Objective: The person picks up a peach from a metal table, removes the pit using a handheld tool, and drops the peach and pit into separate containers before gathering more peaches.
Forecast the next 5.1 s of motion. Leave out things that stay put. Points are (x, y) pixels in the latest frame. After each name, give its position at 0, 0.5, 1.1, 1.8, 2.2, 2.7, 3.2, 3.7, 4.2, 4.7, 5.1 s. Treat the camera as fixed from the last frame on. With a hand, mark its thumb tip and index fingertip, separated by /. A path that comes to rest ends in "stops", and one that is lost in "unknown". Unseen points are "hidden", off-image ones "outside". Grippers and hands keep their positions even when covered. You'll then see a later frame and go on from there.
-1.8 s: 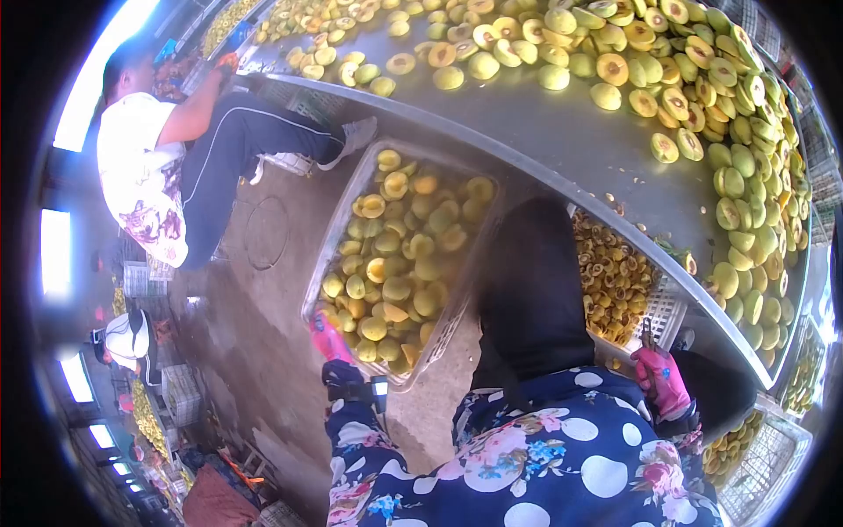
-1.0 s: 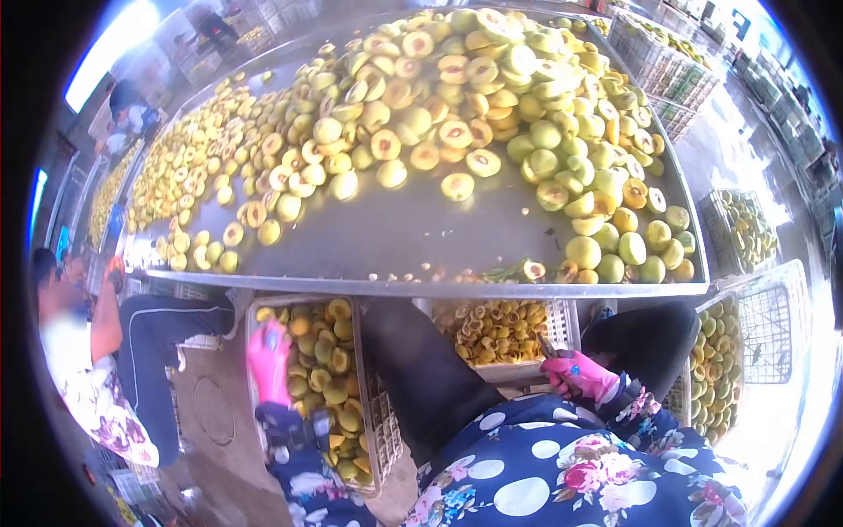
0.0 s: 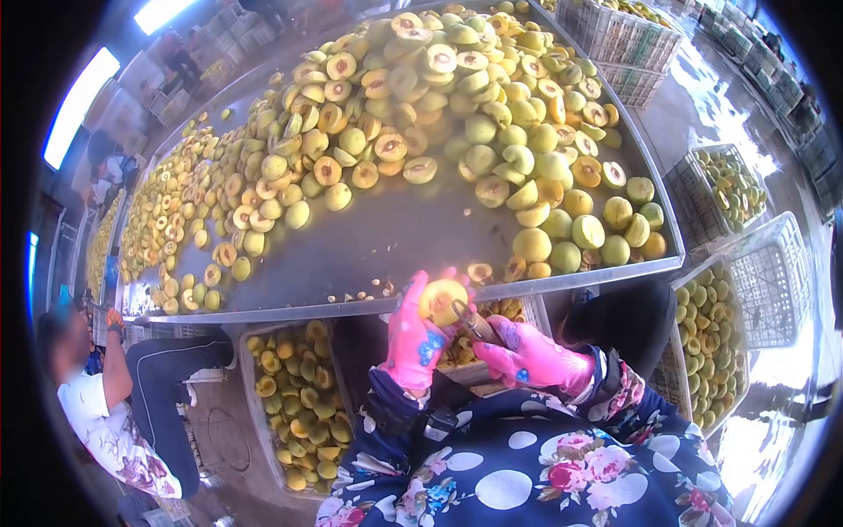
metal pitting tool: (474, 323) (479, 327) (488, 354) (446, 366) (490, 348) (513, 344) (515, 335) (492, 314) (494, 327) (487, 329) (483, 339)
yellow peach half: (443, 302) (464, 316) (477, 328) (436, 328) hidden hidden hidden hidden hidden hidden hidden
yellow peach half: (419, 170) (419, 170) (419, 170) (419, 170) (419, 170) (419, 170) (443, 184) (447, 287) (456, 315) (466, 322) (473, 330)
left hand: (417, 276)/(449, 272) (442, 295)/(469, 290) (467, 304)/(484, 310) (414, 310)/(436, 306) (280, 396)/(275, 396) (331, 210)/(333, 202) (454, 181)/(443, 171) (425, 269)/(456, 256) (426, 295)/(456, 276) (440, 301)/(464, 285) (465, 303)/(472, 299)
right hand: (479, 353)/(484, 346) (478, 356)/(482, 343) (487, 368)/(502, 384) (459, 382)/(467, 398) (496, 367)/(499, 379) (508, 356)/(510, 367) (516, 349)/(519, 357) (496, 337)/(494, 339) (499, 349)/(499, 359) (490, 358)/(493, 353) (485, 367)/(494, 357)

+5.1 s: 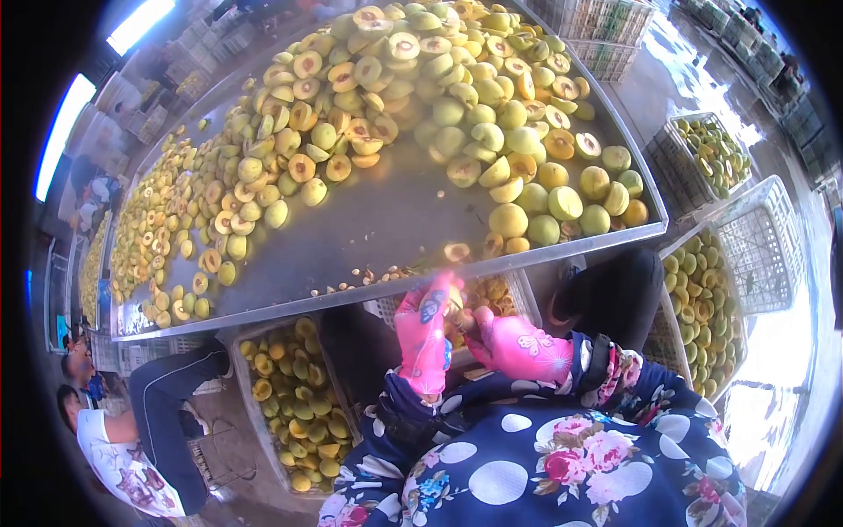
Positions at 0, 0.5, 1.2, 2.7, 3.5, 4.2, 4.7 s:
metal pitting tool: (462, 318) (485, 280) (477, 321) (460, 326) (450, 332) (482, 335) (485, 328)
left hand: (440, 282)/(447, 278) (434, 286)/(454, 272) (418, 291)/(445, 268) (443, 284)/(446, 284) (439, 288)/(445, 281) (269, 463)/(268, 458) (247, 390)/(238, 393)
right hand: (466, 346)/(475, 335) (474, 306)/(473, 281) (476, 347)/(479, 344) (460, 345)/(468, 334) (460, 353)/(481, 365) (482, 349)/(491, 355) (483, 341)/(488, 348)

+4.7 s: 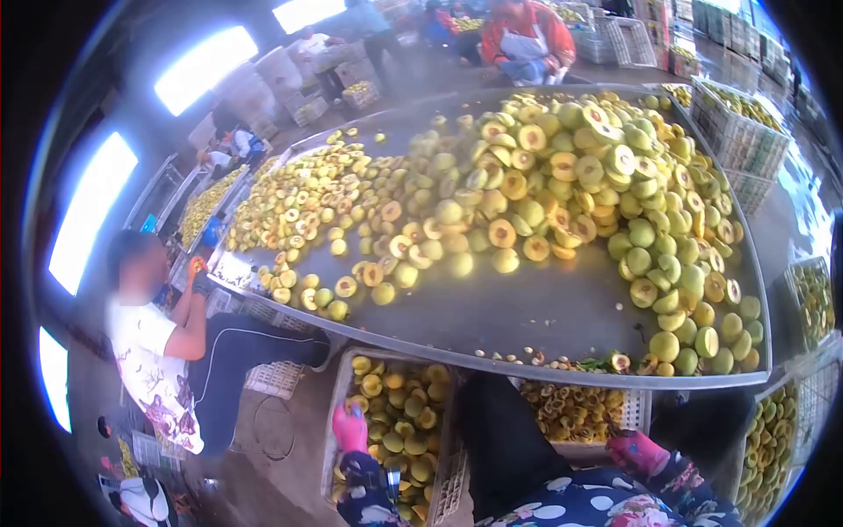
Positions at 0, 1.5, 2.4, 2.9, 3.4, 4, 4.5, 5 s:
metal pitting tool: (614, 431) (658, 381) (610, 418) (605, 425) (605, 437) stops
yellow-green peach half: (506, 260) (601, 385) (588, 413) (595, 415) (596, 417) (591, 415) hidden hidden
left hand: (357, 403)/(342, 400) (582, 355)/(619, 362) (574, 388)/(601, 385) (597, 387)/(609, 393) (600, 401)/(603, 398) (584, 392)/(593, 388) (356, 476)/(362, 469) (355, 422)/(346, 421)
right hand: (609, 441)/(608, 448) (652, 400)/(642, 391) (613, 444)/(620, 435) (608, 448)/(615, 437) (604, 455)/(608, 460) (617, 460)/(607, 474) (603, 448)/(605, 452) (602, 449)/(605, 457)

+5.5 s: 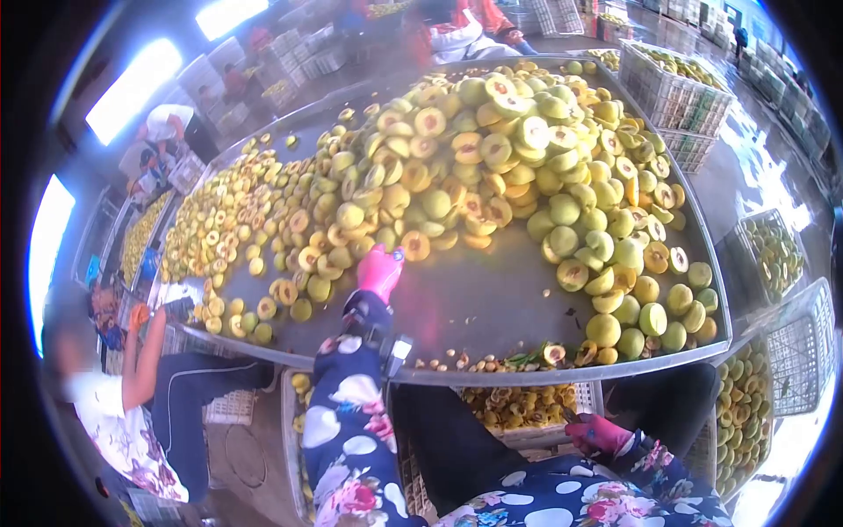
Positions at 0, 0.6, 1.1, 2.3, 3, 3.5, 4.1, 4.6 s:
yellow peach half: (415, 245) (461, 296) (541, 400) (556, 403) (470, 421) hidden hidden hidden
yellow peach half: hidden (434, 247) (434, 247) (434, 247) (434, 247) (434, 247) (432, 243) (502, 318)
left hand: (402, 251)/(387, 250) (465, 293)/(459, 274) (526, 389)/(548, 369) (551, 385)/(559, 378) (460, 413)/(470, 396) (333, 414)/(317, 410) (428, 239)/(419, 235) (497, 315)/(497, 295)
right hand: (567, 430)/(572, 435) (567, 432)/(566, 435) (566, 432)/(562, 434) (559, 440)/(564, 428) (578, 427)/(569, 442) (574, 432)/(571, 442) (586, 426)/(582, 435) (580, 427)/(577, 431)

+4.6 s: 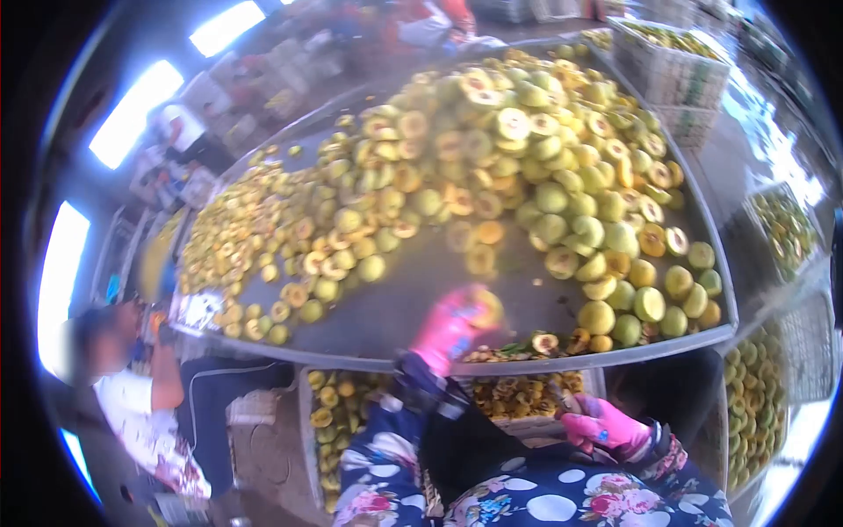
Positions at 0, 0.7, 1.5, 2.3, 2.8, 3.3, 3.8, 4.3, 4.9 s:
metal pitting tool: (568, 402) (551, 408) (525, 412) (523, 429) (547, 423) (563, 418) (573, 409) (535, 402) (535, 412)
yellow peach half: (483, 310) (494, 389) (516, 402) (517, 406) hidden hidden hidden hidden hidden
yellow peach half: (481, 260) (481, 260) (481, 260) (481, 260) (481, 260) (481, 260) (510, 271) (507, 378) (525, 400)
left hand: (481, 307)/(482, 287) (471, 363)/(499, 351) (500, 376)/(521, 372) (506, 377)/(521, 385) (322, 467)/(324, 464) (367, 335)/(367, 325) (510, 263)/(507, 265) (489, 349)/(516, 345) (519, 373)/(536, 376)
right hand: (564, 417)/(563, 421) (544, 425)/(542, 420) (525, 438)/(528, 428) (537, 447)/(530, 464) (550, 430)/(555, 439) (556, 429)/(562, 439) (571, 421)/(573, 425) (544, 430)/(550, 420) (536, 434)/(547, 418)

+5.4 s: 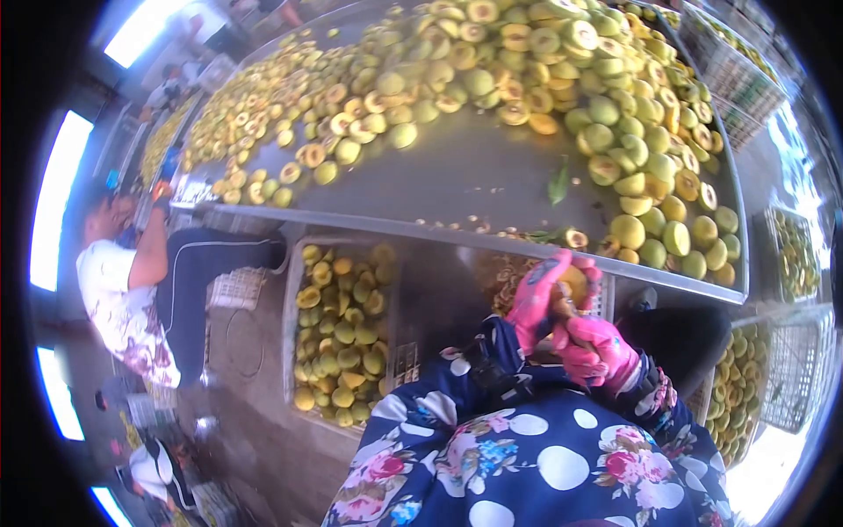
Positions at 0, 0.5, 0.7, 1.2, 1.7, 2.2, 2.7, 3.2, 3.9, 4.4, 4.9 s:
metal pitting tool: (565, 310) (585, 319) (589, 311) (590, 305) (584, 314) (593, 316) (601, 312) (607, 293) (595, 292) (571, 294) (565, 291)
orange-yellow peach half: (543, 124) (543, 124) (543, 124) (442, 171) (330, 238) hidden hidden hidden hidden hidden hidden
yellow-green peach half: (603, 170) (603, 170) (603, 170) (603, 170) (603, 170) (603, 170) (597, 174) (577, 248) (589, 270) (566, 269) (551, 266)
left hand: (563, 252)/(584, 263) (329, 319)/(321, 320) (328, 304)/(315, 300) (557, 126)/(549, 119) (337, 243)/(336, 229) (593, 156)/(576, 158) (588, 160)/(596, 160) (553, 220)/(575, 215) (572, 244)/(588, 234) (574, 256)/(568, 246) (558, 254)/(554, 247)
right hand: (579, 318)/(567, 347) (593, 334)/(587, 350) (592, 331)/(584, 344) (590, 321)/(585, 334) (585, 325)/(582, 334) (590, 323)/(586, 330) (599, 322)/(591, 326) (608, 322)/(600, 318) (594, 318)/(589, 316) (580, 319)/(572, 297) (575, 305)/(572, 288)

